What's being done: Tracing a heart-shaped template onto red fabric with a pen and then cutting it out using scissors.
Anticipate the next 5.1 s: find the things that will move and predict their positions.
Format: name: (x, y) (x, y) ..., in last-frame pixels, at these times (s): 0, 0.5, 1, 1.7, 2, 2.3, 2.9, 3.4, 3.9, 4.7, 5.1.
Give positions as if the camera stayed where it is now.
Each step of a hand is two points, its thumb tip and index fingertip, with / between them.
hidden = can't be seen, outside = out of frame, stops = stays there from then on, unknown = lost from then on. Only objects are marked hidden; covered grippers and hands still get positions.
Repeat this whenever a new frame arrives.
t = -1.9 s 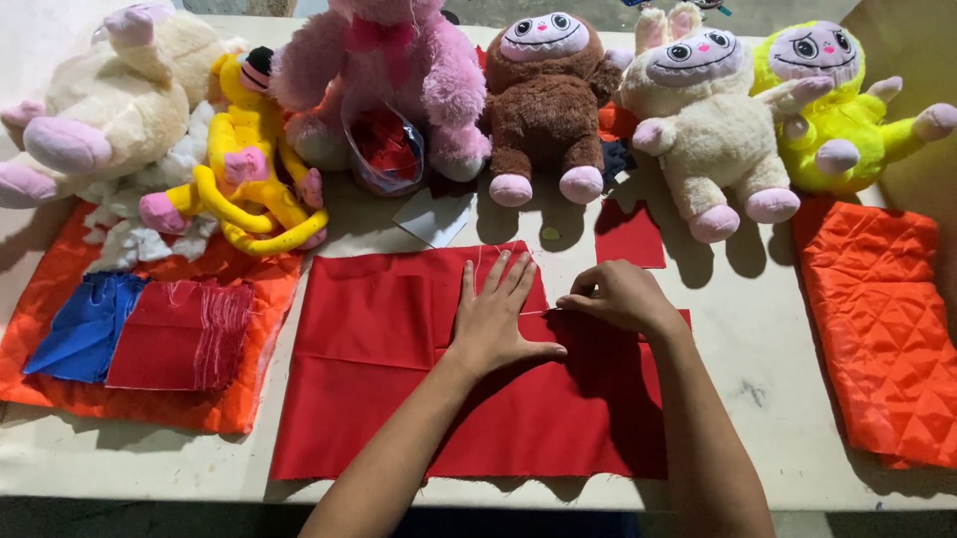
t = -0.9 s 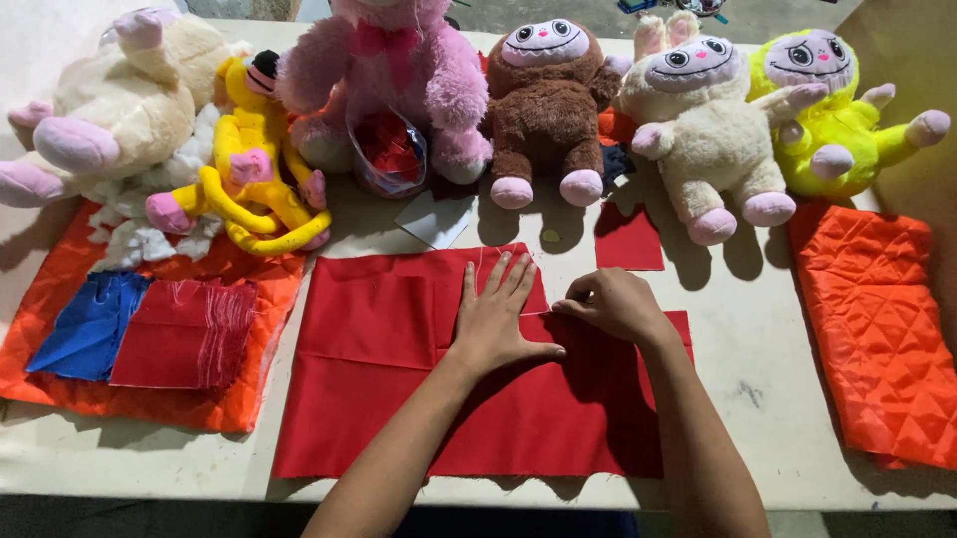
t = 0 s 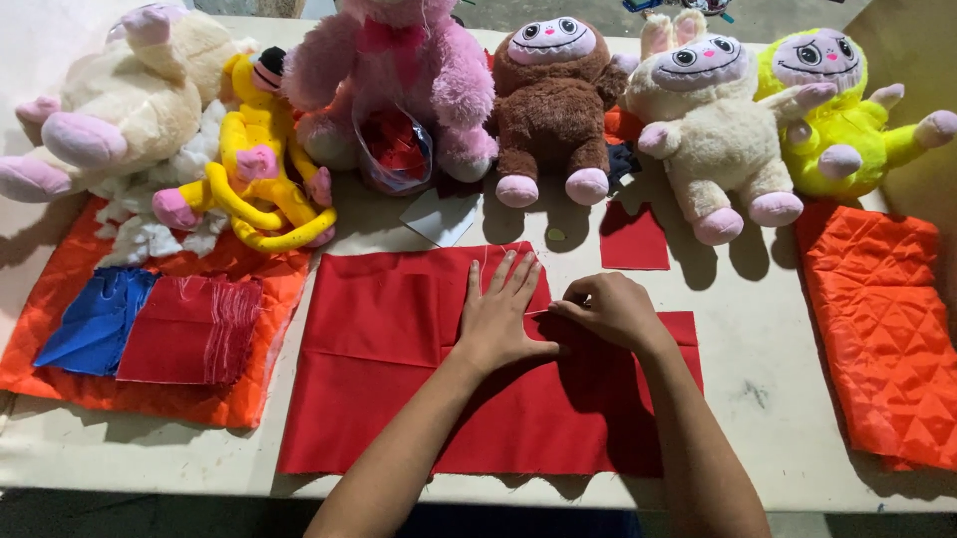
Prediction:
small thread snips: (553, 308) (554, 308) (541, 310) (534, 309) (530, 312) (524, 312) (517, 311) (512, 313) (510, 313) (507, 314) (522, 310)
left hand: (563, 352)/(539, 267) (547, 359)/(529, 270) (546, 358)/(530, 270) (543, 354)/(527, 265) (528, 358)/(514, 269) (530, 356)/(515, 268) (525, 355)/(516, 268) (523, 355)/(516, 268) (519, 355)/(517, 267) (514, 354)/(516, 267) (504, 355)/(496, 273)
right hand: (555, 305)/(564, 311) (555, 306)/(564, 311) (548, 307)/(555, 310) (540, 305)/(547, 310) (539, 306)/(545, 309) (529, 309)/(536, 311) (524, 308)/(530, 310) (520, 309)/(526, 310) (519, 310)/(526, 310) (515, 311)/(522, 311) (530, 310)/(539, 312)

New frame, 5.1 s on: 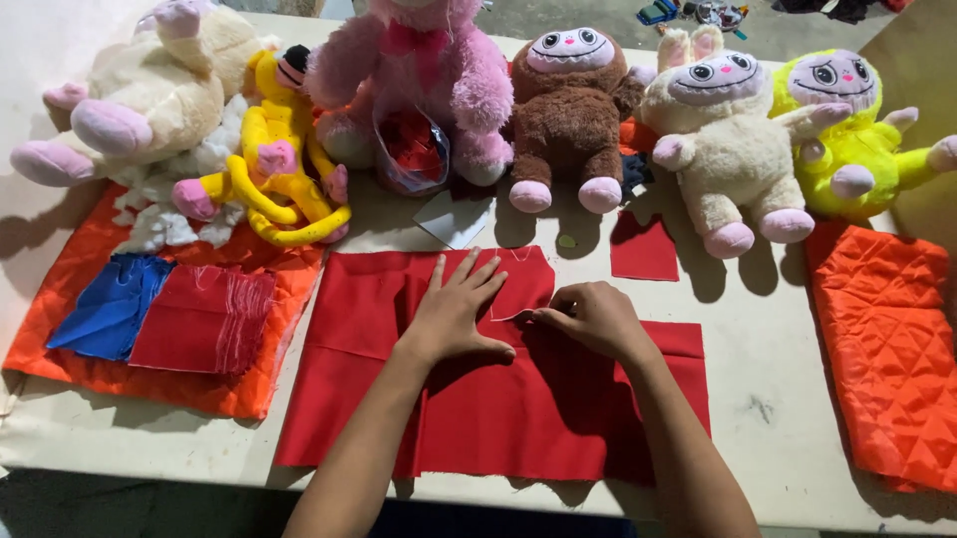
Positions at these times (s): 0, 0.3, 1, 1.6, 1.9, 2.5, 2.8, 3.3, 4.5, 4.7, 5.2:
small thread snips: (532, 314) (517, 316) (512, 314) (512, 315) (581, 279) (560, 289) (572, 278) (570, 266) (505, 326) stops
small red fabric cutout: hidden hidden hidden hidden (522, 284) (522, 284) (528, 279) (526, 281) (516, 261) stops
left hand: (512, 358)/(507, 276) (515, 361)/(509, 274) (512, 356)/(509, 273) (512, 358)/(510, 272) (516, 361)/(509, 273) (508, 288)/(488, 240) (491, 262)/(495, 258) (476, 273)/(512, 274) (486, 254)/(499, 232) stops
right hand: (541, 315)/(549, 317) (523, 314)/(530, 316) (516, 316)/(522, 318) (514, 315)/(523, 316) (578, 277)/(581, 288) (555, 296)/(555, 286) (564, 287)/(563, 270) (564, 281)/(563, 267) (516, 325)/(508, 358) (511, 321)/(497, 347) (509, 322)/(505, 353)

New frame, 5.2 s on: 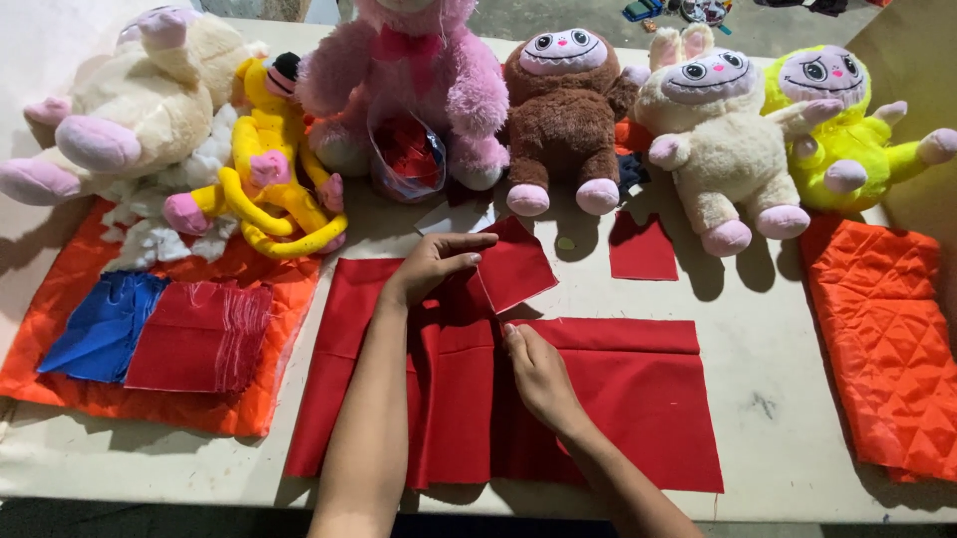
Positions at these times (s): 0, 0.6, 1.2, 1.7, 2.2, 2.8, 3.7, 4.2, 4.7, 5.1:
small thread snips: (504, 329) (499, 319) (497, 313) (493, 305) (490, 300) (489, 295) (488, 290) stops
left hand: (481, 260)/(493, 234) (480, 259)/(492, 234) (478, 256)/(490, 231) (476, 261)/(490, 231) (476, 280)/(491, 233) (477, 296)/(491, 236) (482, 306)/(500, 241) (483, 314)/(503, 245) (487, 309)/(504, 242) (487, 304)/(504, 244)
right hand: (511, 327)/(508, 359) (503, 322)/(496, 347) (501, 312)/(497, 344) (498, 305)/(495, 337) (495, 303)/(493, 336) (492, 300)/(496, 333) (489, 296)/(493, 332) (487, 290)/(485, 326) (496, 290)/(492, 323) (496, 290)/(484, 317)

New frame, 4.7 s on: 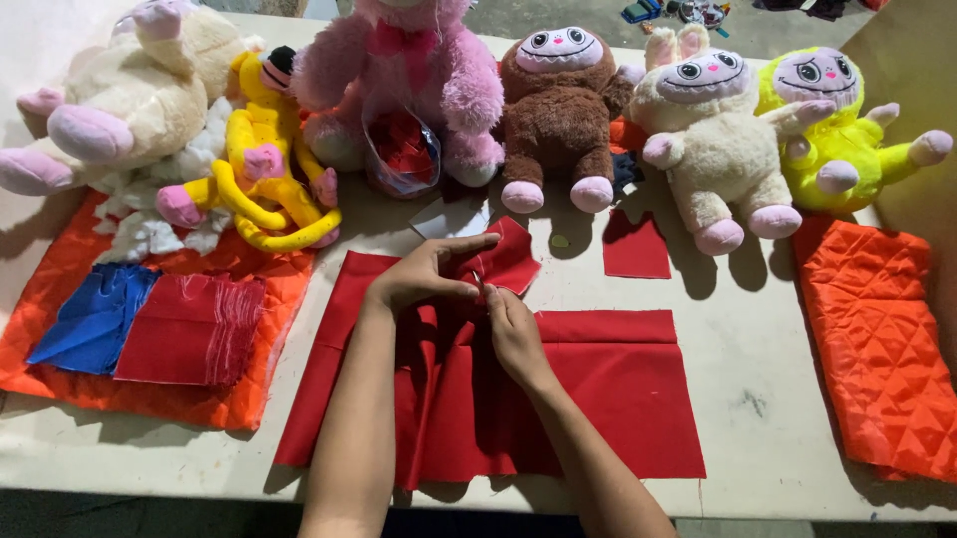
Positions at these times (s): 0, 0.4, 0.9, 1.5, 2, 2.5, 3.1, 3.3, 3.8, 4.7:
small thread snips: (484, 282) (483, 281) (483, 280) (489, 278) (572, 241) (582, 230) (582, 236) (592, 240) (576, 247) (549, 249)
small red fabric cutout: (510, 257) (510, 258) (511, 259) (515, 262) (552, 208) (531, 240) (528, 265) (524, 253) (524, 246) (498, 225)
left hand: (480, 304)/(498, 238) (479, 299)/(498, 239) (478, 302)/(499, 234) (479, 302)/(499, 240) (512, 216)/(519, 203) (495, 219)/(506, 196) (518, 247)/(517, 232) (485, 237)/(487, 213) (528, 247)/(514, 217) (512, 237)/(493, 202)
right hand: (489, 286)/(485, 318) (489, 285)/(477, 312) (487, 283)/(481, 313) (496, 278)/(486, 306) (558, 225)/(551, 228) (552, 243)/(562, 252) (556, 245)/(558, 242) (562, 245)/(567, 241) (546, 248)/(552, 247) (558, 243)/(543, 268)

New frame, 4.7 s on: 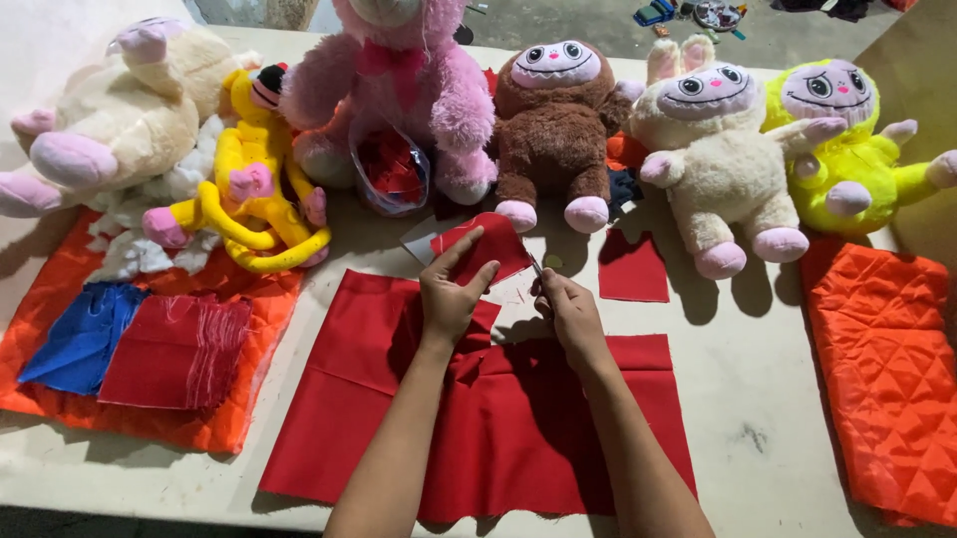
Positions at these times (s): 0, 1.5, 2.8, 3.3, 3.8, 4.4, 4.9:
small thread snips: (538, 273) (552, 270) (559, 272) (559, 272) (561, 272) (524, 285) (520, 285)
small red fabric cutout: (484, 250) (505, 278) (509, 270) (511, 275) (508, 266) (482, 253) (484, 252)
left hand: (498, 262)/(479, 226) (499, 272)/(514, 246) (511, 276)/(515, 241) (529, 276)/(524, 255) (516, 275)/(511, 237) (501, 270)/(470, 215) (502, 274)/(468, 214)
right hand: (547, 268)/(532, 293) (529, 283)/(531, 281) (525, 286)/(538, 262) (530, 291)/(536, 290) (527, 284)/(528, 274) (533, 281)/(516, 300) (527, 277)/(518, 306)

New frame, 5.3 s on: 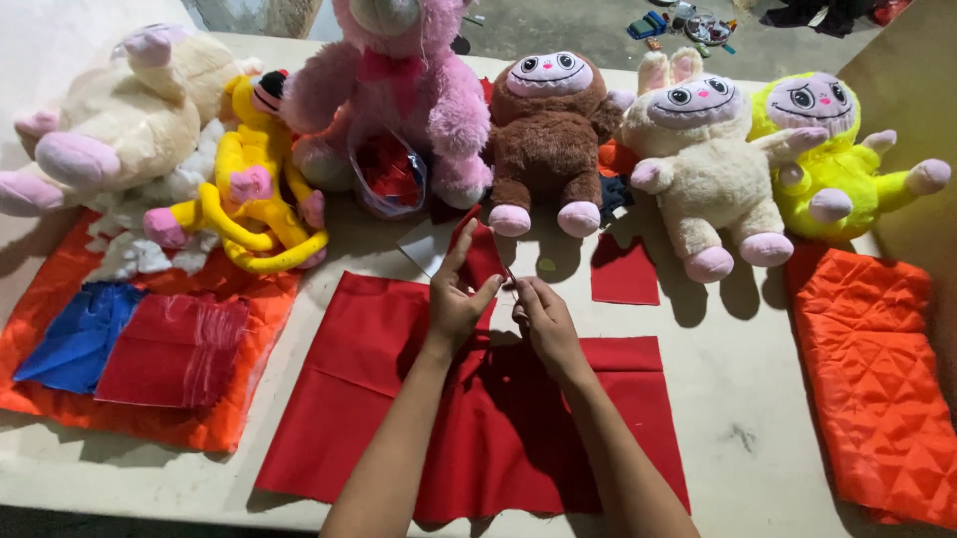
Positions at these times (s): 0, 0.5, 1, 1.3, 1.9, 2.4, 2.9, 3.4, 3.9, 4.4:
small thread snips: (514, 284) (510, 285) (515, 284) (513, 284) (515, 284) (517, 284) (522, 283) (523, 279) (529, 275) (533, 275)
small red fabric cutout: (478, 256) (474, 255) (479, 255) (478, 254) (481, 253) (482, 255) (493, 259) (493, 260) (499, 264) (503, 265)
left hand: (501, 279)/(470, 220) (495, 274)/(463, 218) (505, 279)/(472, 218) (505, 277)/(469, 216) (504, 278)/(468, 216) (507, 282)/(469, 219) (518, 288)/(482, 223) (515, 287)/(482, 223) (522, 294)/(493, 226) (524, 295)/(497, 226)
right hand: (522, 278)/(504, 291) (515, 287)/(499, 296) (519, 280)/(509, 284) (520, 281)/(512, 288) (521, 283)/(522, 279) (525, 281)/(527, 275) (529, 279)/(517, 282) (530, 279)/(520, 283) (539, 277)/(525, 285) (543, 276)/(528, 284)

